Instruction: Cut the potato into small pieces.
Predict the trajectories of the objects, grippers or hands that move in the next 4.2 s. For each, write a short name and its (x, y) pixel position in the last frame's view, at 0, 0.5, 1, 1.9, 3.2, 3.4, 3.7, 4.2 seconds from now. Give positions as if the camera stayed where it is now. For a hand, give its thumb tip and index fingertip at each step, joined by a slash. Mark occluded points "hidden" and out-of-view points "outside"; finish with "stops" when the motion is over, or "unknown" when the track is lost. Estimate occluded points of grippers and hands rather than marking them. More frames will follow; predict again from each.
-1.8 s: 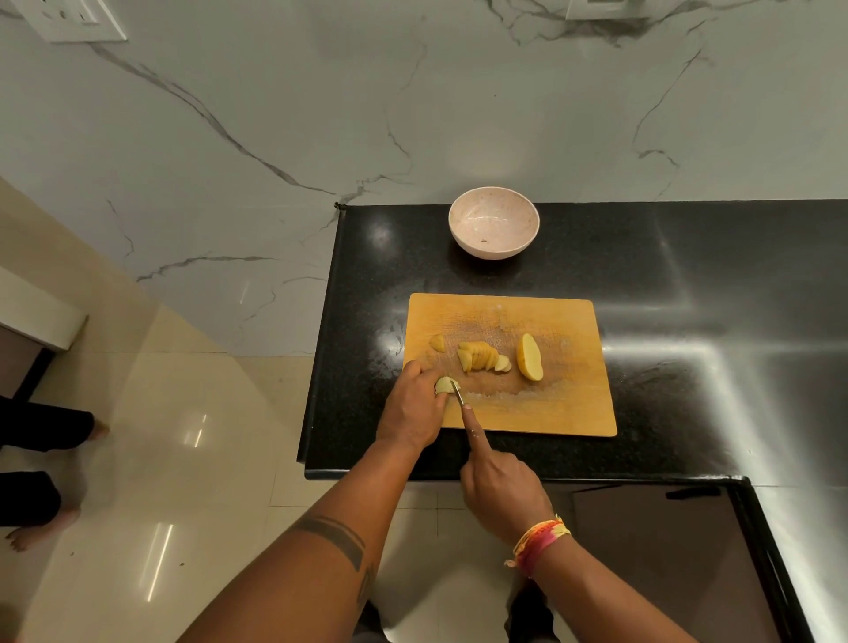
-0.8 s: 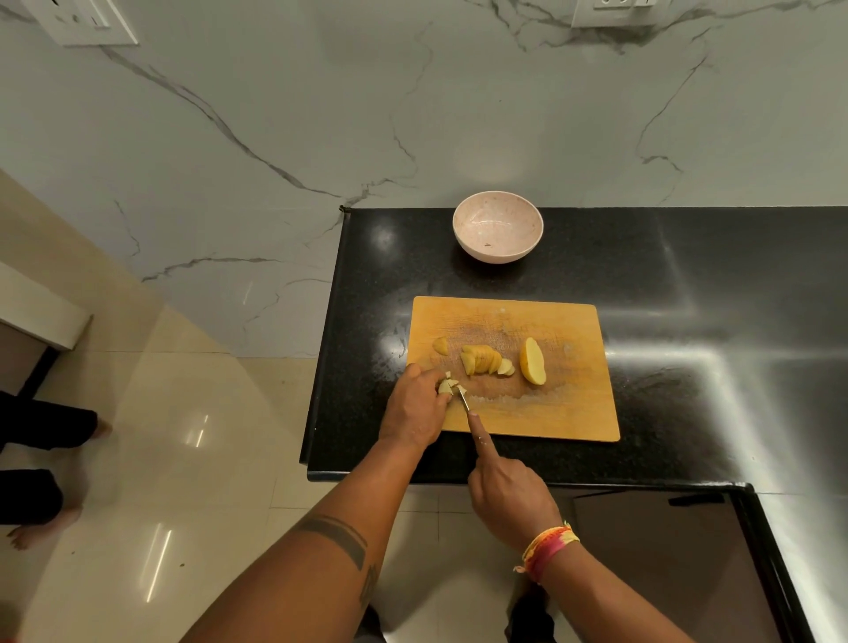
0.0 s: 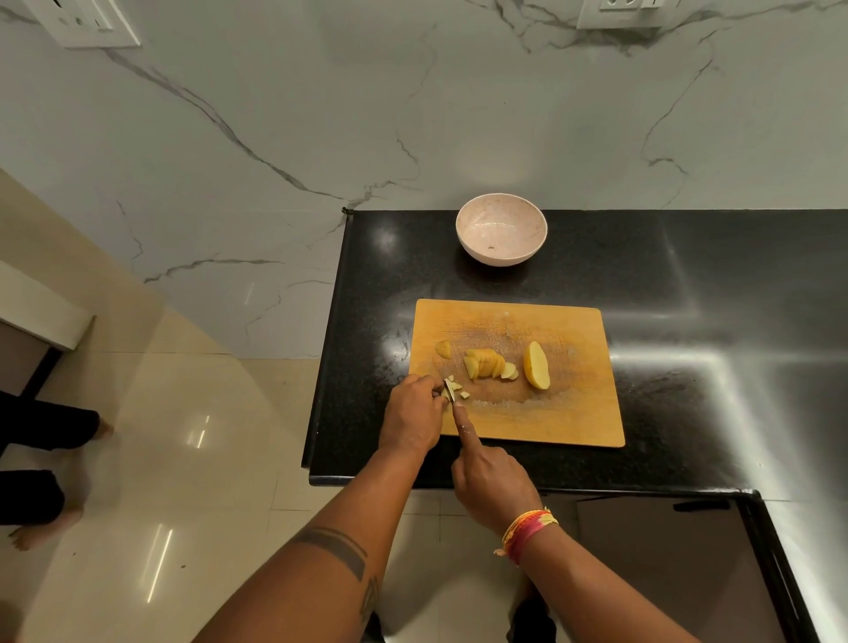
small knife with yellow handle: (453, 399) (459, 413) (471, 397) (495, 378) (468, 399) (466, 399) (473, 422) (476, 417)
potato slice: (453, 387) (452, 384) (452, 384) hidden (444, 361) stops
potato slice: hidden hidden hidden (472, 360) (456, 397) stops
left hand: (440, 393)/(441, 382) (440, 383)/(438, 378) (456, 399)/(448, 369) (478, 365)/(472, 350) (458, 403)/(455, 373) (456, 398)/(453, 373) stops
right hand: (463, 458)/(464, 399) (473, 476)/(474, 412) (471, 459)/(481, 400) (497, 433)/(506, 377) (475, 454)/(478, 398) (471, 453)/(475, 397) (482, 491)/(487, 425) (482, 480)/(488, 418)

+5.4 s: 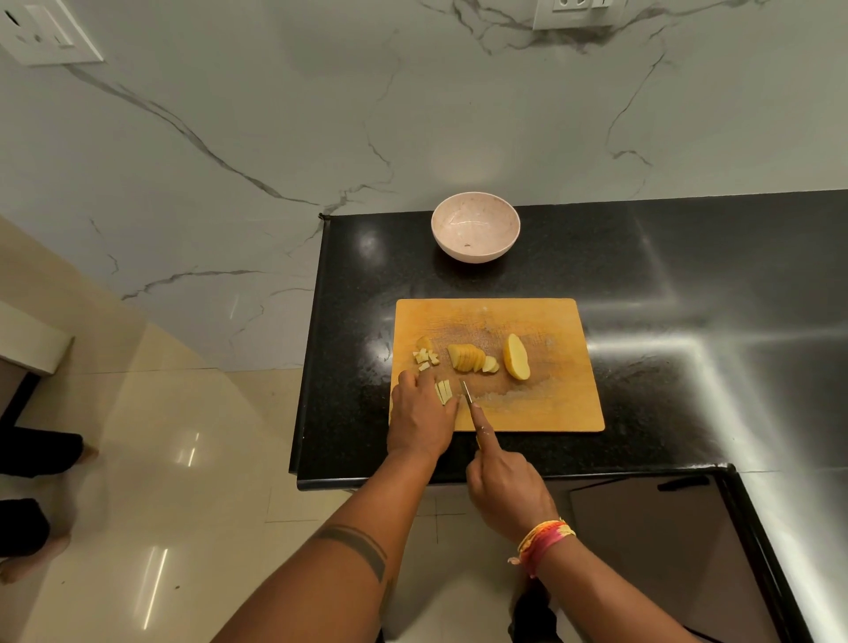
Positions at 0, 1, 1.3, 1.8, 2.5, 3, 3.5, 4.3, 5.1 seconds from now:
small knife with yellow handle: (470, 402) (461, 401) (446, 386) (458, 410) (447, 399) (444, 395) (446, 407) (434, 392) (453, 391)
left hand: (457, 394)/(436, 370) (440, 391)/(437, 370) (438, 391)/(436, 372) (440, 392)/(435, 365) (438, 390)/(433, 366) (435, 397)/(430, 370) (434, 390)/(428, 376) (428, 393)/(425, 380) (439, 383)/(429, 362)
right hand: (475, 461)/(480, 400) (467, 459)/(469, 401) (459, 443)/(456, 385) (473, 473)/(474, 409) (459, 462)/(459, 400) (457, 454)/(457, 396) (459, 469)/(459, 408) (453, 455)/(448, 396) (454, 453)/(464, 394)

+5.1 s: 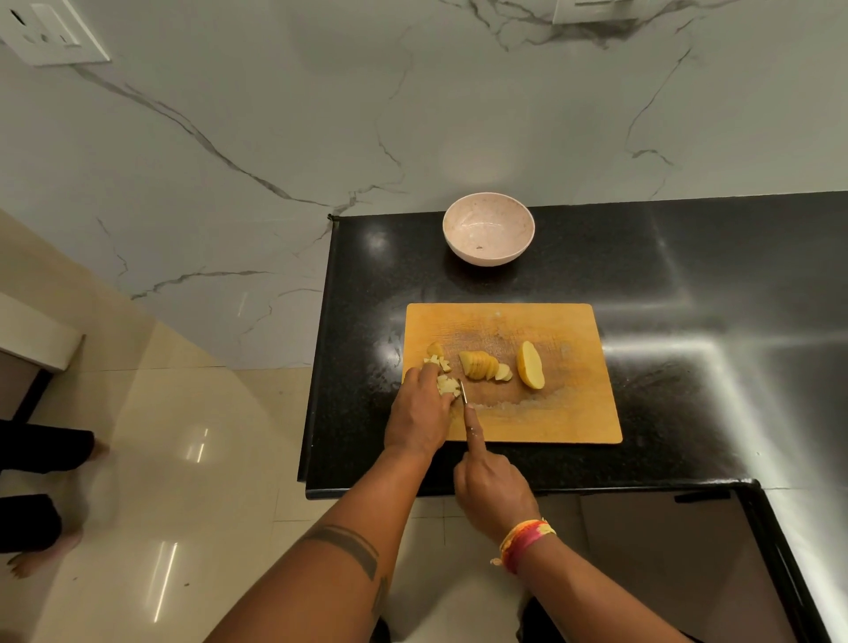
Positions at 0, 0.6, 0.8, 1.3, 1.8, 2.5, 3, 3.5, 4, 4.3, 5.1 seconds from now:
small knife with yellow handle: (465, 400) (495, 381) (491, 378) (489, 372) (492, 408) (482, 409) (476, 399) (480, 414) (487, 438) (476, 415) (485, 434)
potato slice: hidden (467, 361) (464, 360) (463, 362) (468, 403) stops
left hand: (450, 391)/(440, 369) (471, 366)/(469, 339) (468, 367)/(465, 344) (461, 369)/(462, 349) (470, 413)/(464, 396) (468, 409)/(470, 384) (467, 408)/(464, 381) (468, 405)/(466, 382) (468, 407)/(462, 383) (464, 405)/(461, 385) (459, 405)/(459, 389)
right hand: (466, 464)/(476, 404) (495, 434)/(502, 377) (493, 430)/(499, 373) (494, 429)/(499, 371) (496, 469)/(502, 409) (484, 468)/(491, 407) (482, 459)/(487, 400) (487, 479)/(495, 416) (497, 512)/(505, 442) (481, 478)/(488, 416) (491, 503)/(499, 436)

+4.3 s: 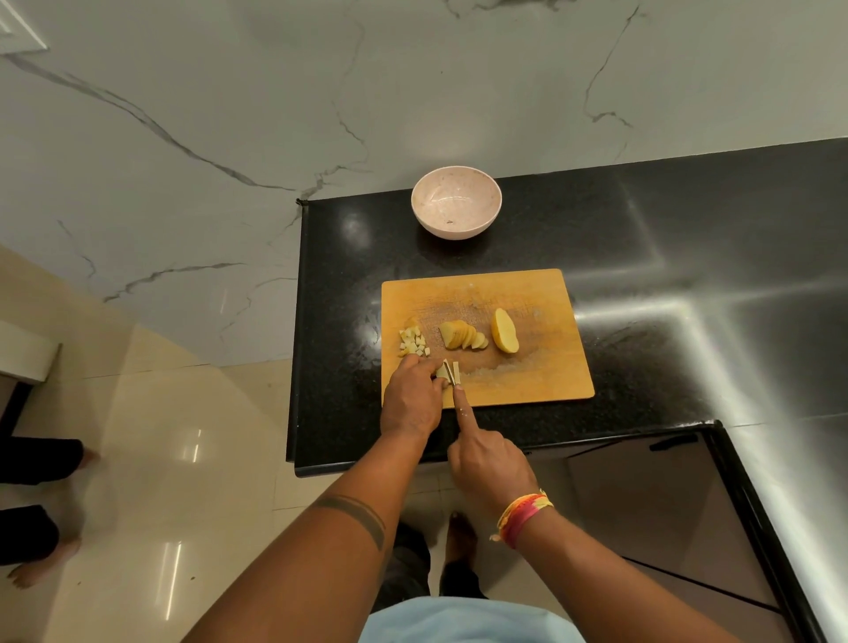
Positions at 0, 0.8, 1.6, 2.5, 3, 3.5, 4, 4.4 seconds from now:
small knife with yellow handle: (453, 382) (462, 399) (455, 397) (473, 381) (464, 383) (451, 368) (465, 390) (445, 370)
right hand: (461, 440)/(465, 382) (472, 463)/(475, 400) (468, 455)/(468, 394) (478, 435)/(484, 379) (469, 437)/(474, 380) (462, 429)/(464, 371) (476, 453)/(481, 391) (455, 426)/(456, 370)

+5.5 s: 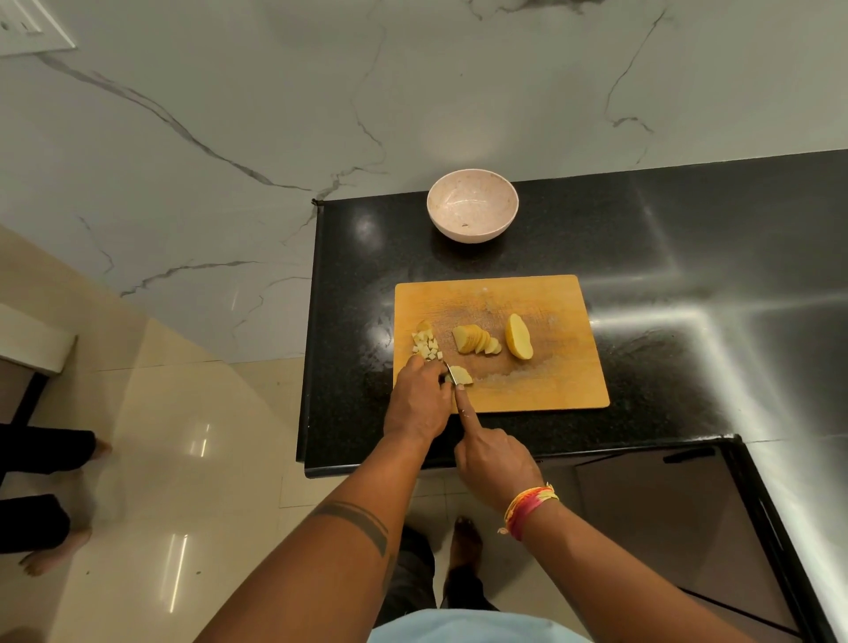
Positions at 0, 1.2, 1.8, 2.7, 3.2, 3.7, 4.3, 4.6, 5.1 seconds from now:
small knife with yellow handle: (452, 379) (464, 360) (478, 349) (486, 387) (479, 376) (482, 391) (479, 389) (470, 373) (484, 400)
potato slice: (458, 375) (441, 353) hidden hidden hidden hidden hidden hidden hidden
potato slice: hidden hidden (461, 335) (464, 377) stops
left hand: (448, 377)/(446, 367) (437, 351)/(432, 343) (466, 342)/(461, 319) (470, 386)/(463, 365) (469, 384)/(465, 354) (469, 380)/(464, 354) (465, 381)/(462, 361) stops
right hand: (464, 442)/(467, 382) (468, 416)/(473, 359) (480, 401)/(485, 347) (490, 440)/(497, 385) (485, 435)/(490, 377) (490, 457)/(496, 395) (485, 446)/(490, 387) (479, 434)/(482, 377) (489, 458)/(495, 395)

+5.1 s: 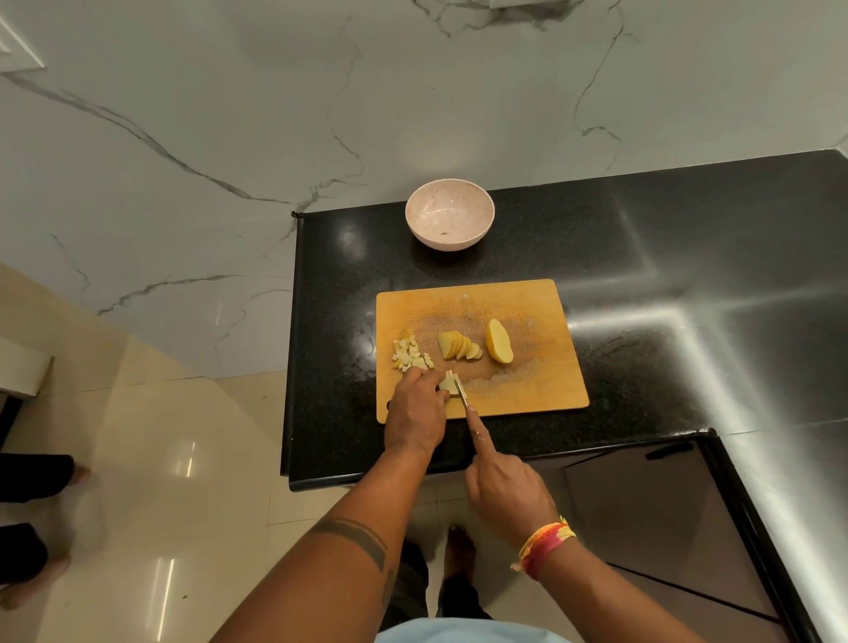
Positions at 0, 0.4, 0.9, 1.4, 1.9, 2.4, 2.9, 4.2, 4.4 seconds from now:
small knife with yellow handle: (466, 404) (451, 384) (460, 396) (454, 403) (485, 389) (485, 391) (482, 389) (473, 392) (472, 393)
left hand: (444, 386)/(442, 368) (443, 385)/(443, 370) (437, 386)/(438, 370) (438, 384)/(437, 373) (470, 389)/(449, 362) (461, 389)/(452, 358) (456, 391)/(451, 358) (457, 386)/(451, 359) (457, 382)/(451, 357)
right hand: (473, 462)/(477, 399) (461, 443)/(462, 386) (469, 458)/(472, 397) (466, 466)/(467, 404) (488, 446)/(495, 388) (491, 447)/(495, 390) (494, 443)/(493, 387) (484, 445)/(482, 390) (480, 448)/(480, 392)

